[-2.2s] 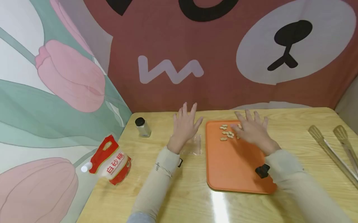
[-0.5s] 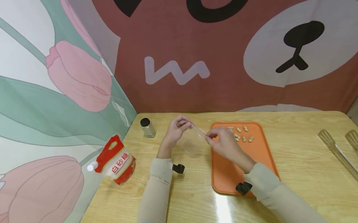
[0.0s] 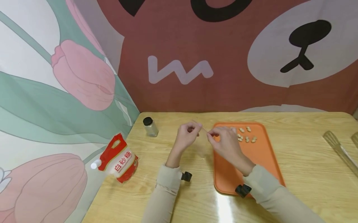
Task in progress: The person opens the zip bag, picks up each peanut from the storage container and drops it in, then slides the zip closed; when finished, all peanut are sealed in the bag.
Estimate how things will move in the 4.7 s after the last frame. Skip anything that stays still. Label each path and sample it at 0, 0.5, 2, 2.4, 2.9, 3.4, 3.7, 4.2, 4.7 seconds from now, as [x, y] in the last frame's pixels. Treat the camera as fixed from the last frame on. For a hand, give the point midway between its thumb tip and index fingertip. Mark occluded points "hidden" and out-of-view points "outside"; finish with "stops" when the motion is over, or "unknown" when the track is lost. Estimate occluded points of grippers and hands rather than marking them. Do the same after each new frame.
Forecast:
peanut in shell: hidden hidden hidden hidden hidden hidden [231, 142] [230, 141] [214, 123]
left hand: [203, 128] [205, 129] [210, 130] stops
right hand: [208, 136] [203, 130] [213, 129] [216, 130] [216, 130] [229, 137] [230, 142] [230, 142] [215, 124]

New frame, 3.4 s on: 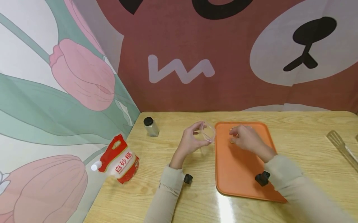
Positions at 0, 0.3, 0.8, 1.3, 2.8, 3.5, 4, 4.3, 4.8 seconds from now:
peanut in shell: hidden [233, 142] [232, 141] [216, 124] hidden hidden hidden hidden hidden
peanut in shell: [257, 140] [257, 140] [257, 140] [257, 140] [257, 140] [255, 139] [255, 137] [244, 126] [208, 127]
right hand: [231, 137] [232, 142] [232, 142] [217, 124] [237, 125] [258, 141] [258, 140] [244, 127] [211, 128]

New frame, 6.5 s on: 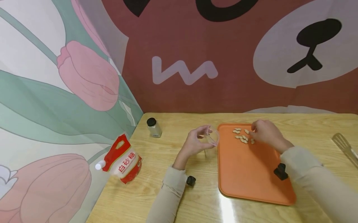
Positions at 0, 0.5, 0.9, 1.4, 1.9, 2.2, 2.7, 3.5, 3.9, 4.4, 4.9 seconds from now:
peanut in shell: [252, 141] [251, 140] [256, 138] [233, 120] [212, 125] [210, 126] [209, 129] hidden hidden hidden hidden
peanut in shell: [253, 130] [253, 130] [253, 130] [253, 130] [253, 130] [253, 130] [253, 130] [253, 130] [253, 130] [253, 129] [239, 121]
right hand: [252, 134] [252, 141] [257, 137] [232, 122] [212, 125] [210, 127] [210, 129] [246, 122] [255, 130] [255, 130] [239, 122]

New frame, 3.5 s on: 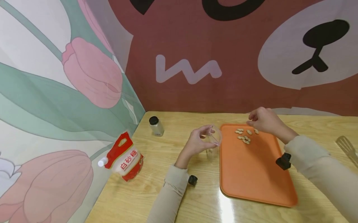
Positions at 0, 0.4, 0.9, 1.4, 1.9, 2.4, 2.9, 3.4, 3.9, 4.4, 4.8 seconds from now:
peanut in shell: [256, 131] [256, 131] [256, 130] [242, 121] [215, 128] [212, 131] hidden hidden hidden hidden hidden
peanut in shell: [249, 132] [249, 132] [249, 132] [249, 132] [249, 132] [249, 132] [249, 132] [249, 132] [249, 132] [248, 130] [240, 123]
right hand: [249, 123] [258, 130] [258, 131] [242, 122] [217, 129] [215, 131] [219, 128] [245, 123] [250, 132] [250, 132] [241, 125]

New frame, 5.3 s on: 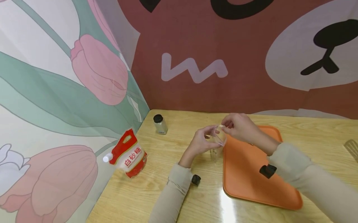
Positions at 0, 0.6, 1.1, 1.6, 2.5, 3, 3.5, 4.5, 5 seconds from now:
peanut in shell: [252, 139] [252, 139] [252, 139] [252, 139] [251, 139] [234, 126] [219, 128] hidden hidden
right hand: [223, 128] [219, 130] [230, 126] [252, 133] [252, 139] [234, 127] [220, 129] [232, 130] [251, 141]

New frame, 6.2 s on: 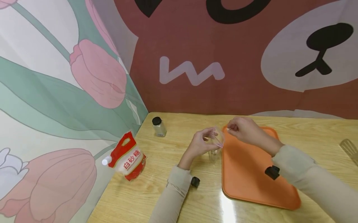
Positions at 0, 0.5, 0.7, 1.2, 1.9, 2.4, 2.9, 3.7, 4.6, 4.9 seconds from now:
peanut in shell: [228, 129] [215, 130] [215, 131] [215, 131] hidden hidden hidden hidden hidden hidden
peanut in shell: [243, 139] [243, 139] [243, 139] [243, 139] [243, 139] [241, 138] [241, 138] [219, 128] [215, 131] hidden
right hand: [229, 131] [218, 131] [218, 132] [218, 132] [239, 134] [241, 139] [241, 139] [221, 130] [218, 131] [232, 126]

